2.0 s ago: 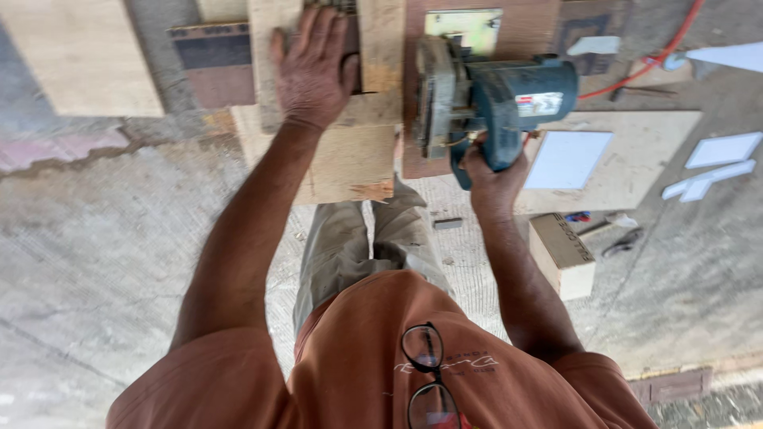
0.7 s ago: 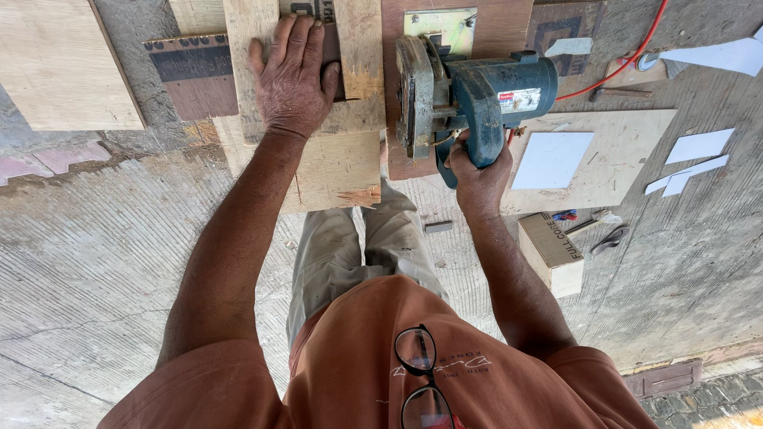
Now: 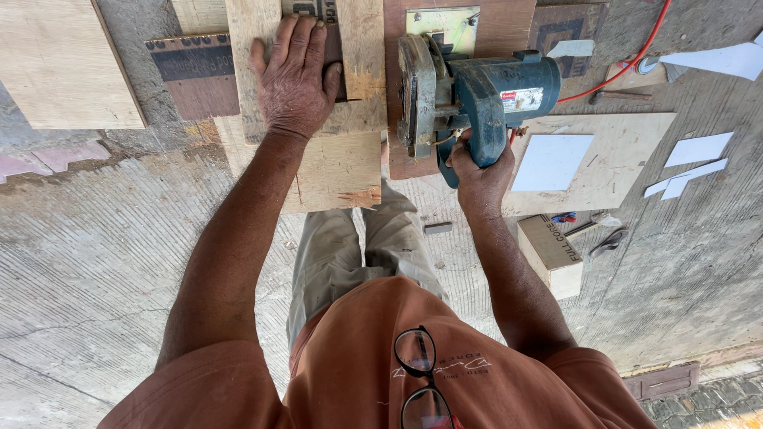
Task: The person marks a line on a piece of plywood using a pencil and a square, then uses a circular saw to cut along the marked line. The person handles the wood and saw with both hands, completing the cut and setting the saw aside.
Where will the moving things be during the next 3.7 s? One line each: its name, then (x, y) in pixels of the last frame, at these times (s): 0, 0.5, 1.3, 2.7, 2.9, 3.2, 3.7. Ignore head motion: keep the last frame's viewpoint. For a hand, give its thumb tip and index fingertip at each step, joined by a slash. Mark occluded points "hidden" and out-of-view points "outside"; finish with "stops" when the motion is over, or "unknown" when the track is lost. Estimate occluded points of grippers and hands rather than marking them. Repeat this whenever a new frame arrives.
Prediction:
blue circular saw with orange cord: (475, 97) (474, 93) (476, 91) (487, 77) stops
plywood strip with one brown and one white face: (274, 69) (273, 68) (274, 68) (240, 87) stops
left hand: (336, 67)/(316, 27) (336, 66)/(315, 28) (336, 66)/(316, 26) (352, 54)/(333, 11) stops
right hand: (459, 147)/(465, 136) (459, 144)/(465, 134) (460, 142)/(467, 130) (479, 128)/(486, 117) (481, 127)/(487, 114) (482, 126)/(488, 113) (484, 124)/(491, 109)

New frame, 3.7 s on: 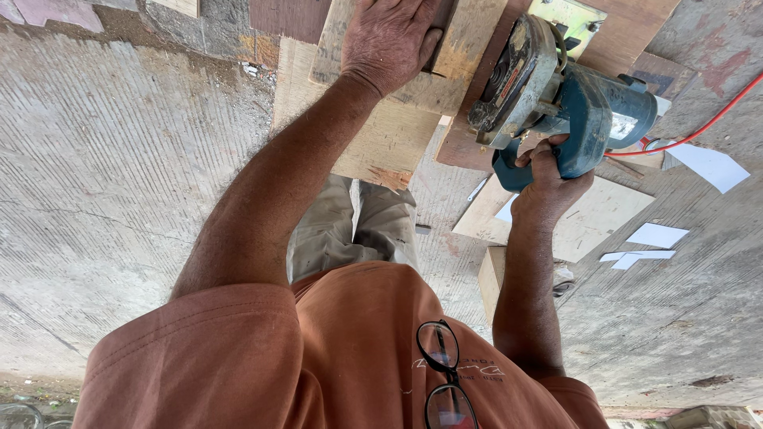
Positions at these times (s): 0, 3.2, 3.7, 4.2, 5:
blue circular saw with orange cord: (568, 102) (576, 87) (579, 85) (580, 84) (555, 94)
plywood strip with one brown and one white face: (308, 17) hidden (307, 20) (322, 17) (345, 12)
right hand: (540, 151)/(554, 139) (553, 135)/(564, 123) (554, 132)/(567, 120) (551, 130)/(564, 120) (523, 132)/(531, 122)

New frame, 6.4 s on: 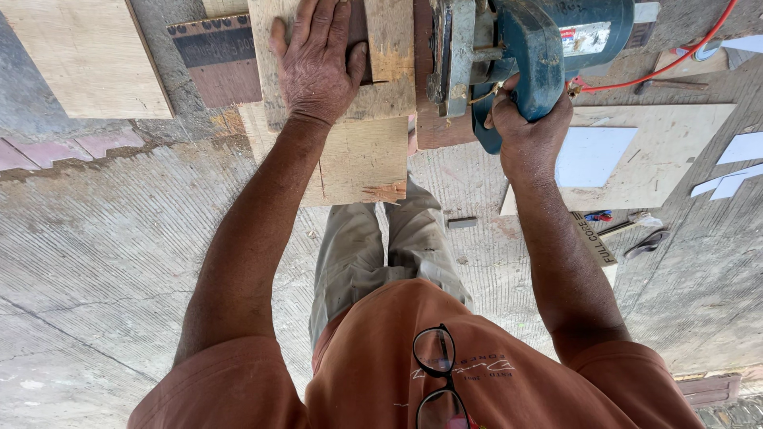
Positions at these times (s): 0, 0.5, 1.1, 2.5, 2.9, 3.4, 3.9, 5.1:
blue circular saw with orange cord: (520, 43) (524, 42) (525, 64) (526, 69) (530, 62) (533, 58) (537, 50) (547, 34)
left hand: (360, 44)/outside (360, 44)/outside (365, 51)/(351, 5) (363, 58)/(351, 14) (365, 57)/(352, 12) (367, 57)/(353, 11) stops
right hand: (503, 98)/(511, 83) (503, 98)/(510, 84) (503, 118)/(510, 103) (503, 118)/(512, 105) (506, 113)/(515, 100) (509, 108)/(517, 94) (512, 99)/(522, 86) (520, 83)/(532, 70)

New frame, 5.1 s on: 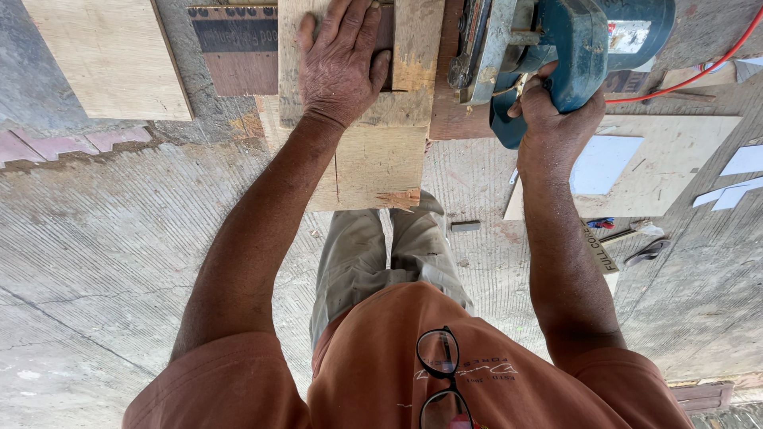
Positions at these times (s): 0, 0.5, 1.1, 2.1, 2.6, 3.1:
blue circular saw with orange cord: (563, 36) (566, 28) (572, 23) (571, 14) (545, 30) (577, 13)
left hand: (381, 53)/(371, 6) (386, 51)/(373, 4) (388, 50)/outside (393, 42)/outside unknown
right hand: (534, 85)/(547, 72) (541, 79)/(557, 61) (549, 66)/(564, 48) (563, 23)/(578, 8) (559, 1)/outside (573, 27)/(600, 7)

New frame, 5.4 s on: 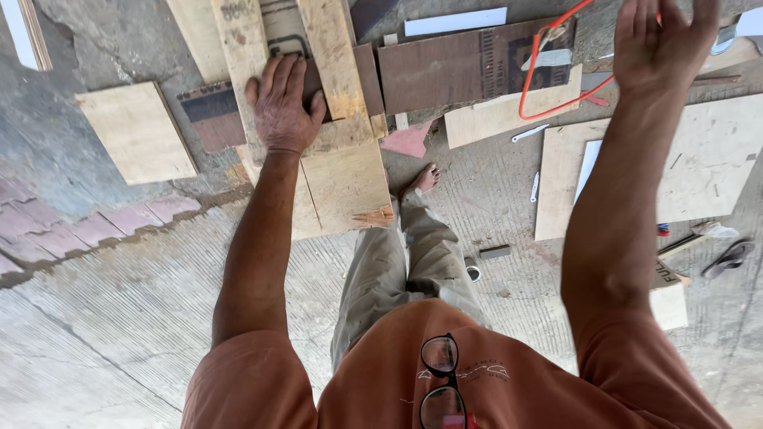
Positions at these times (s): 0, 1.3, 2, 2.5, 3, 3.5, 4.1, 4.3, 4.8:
plywood strip with one brown and one white face: (284, 95) (292, 60) (285, 63) (344, 147) (402, 243) (411, 244) (412, 242) (412, 242) (459, 229)
pale wooden frame: (290, 42) (296, 43) outside stops
left hand: (319, 95)/(299, 61) (319, 135)/(311, 90) (302, 136)/(288, 50) (334, 228)/(337, 159) (397, 351)/(424, 290) (442, 335)/(456, 322) (445, 302)/(475, 311) (449, 289)/(482, 305) (462, 278)/(503, 298)

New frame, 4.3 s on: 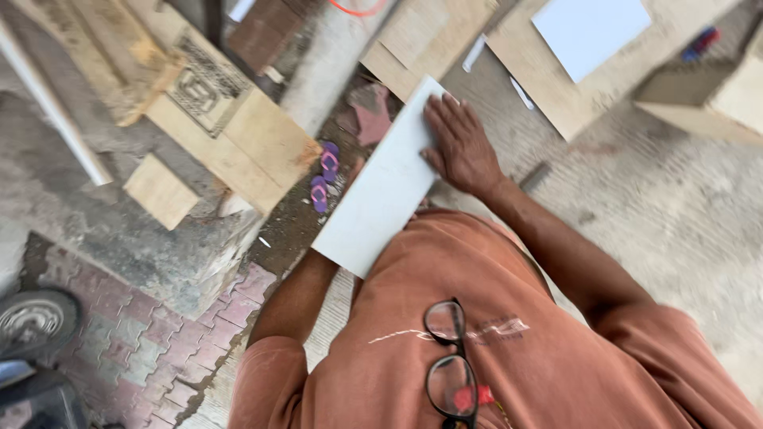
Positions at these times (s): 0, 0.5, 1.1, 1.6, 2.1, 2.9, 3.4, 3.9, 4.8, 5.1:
plywood strip with one brown and one white face: (386, 179) (421, 142) (396, 144) (397, 122) (465, 160) (573, 107) stops
left hand: (355, 152)/(410, 158) (372, 143)/(425, 141) (360, 126)/(417, 127) (383, 104)/(430, 106) (409, 157)/(406, 155) (463, 158)/(451, 146) (491, 136)/(477, 120) (433, 153)/(420, 140) (424, 146)/(411, 130) (409, 179)/(399, 173)
right hand: (424, 151)/(430, 108) (413, 178)/(399, 132) (456, 152)/(448, 149) (431, 166)/(424, 154) (485, 164)/(477, 172) (616, 157)/(620, 163) (568, 185)/(574, 177) (581, 172)/(592, 160) (557, 188)/(566, 173) (559, 179)/(564, 163)

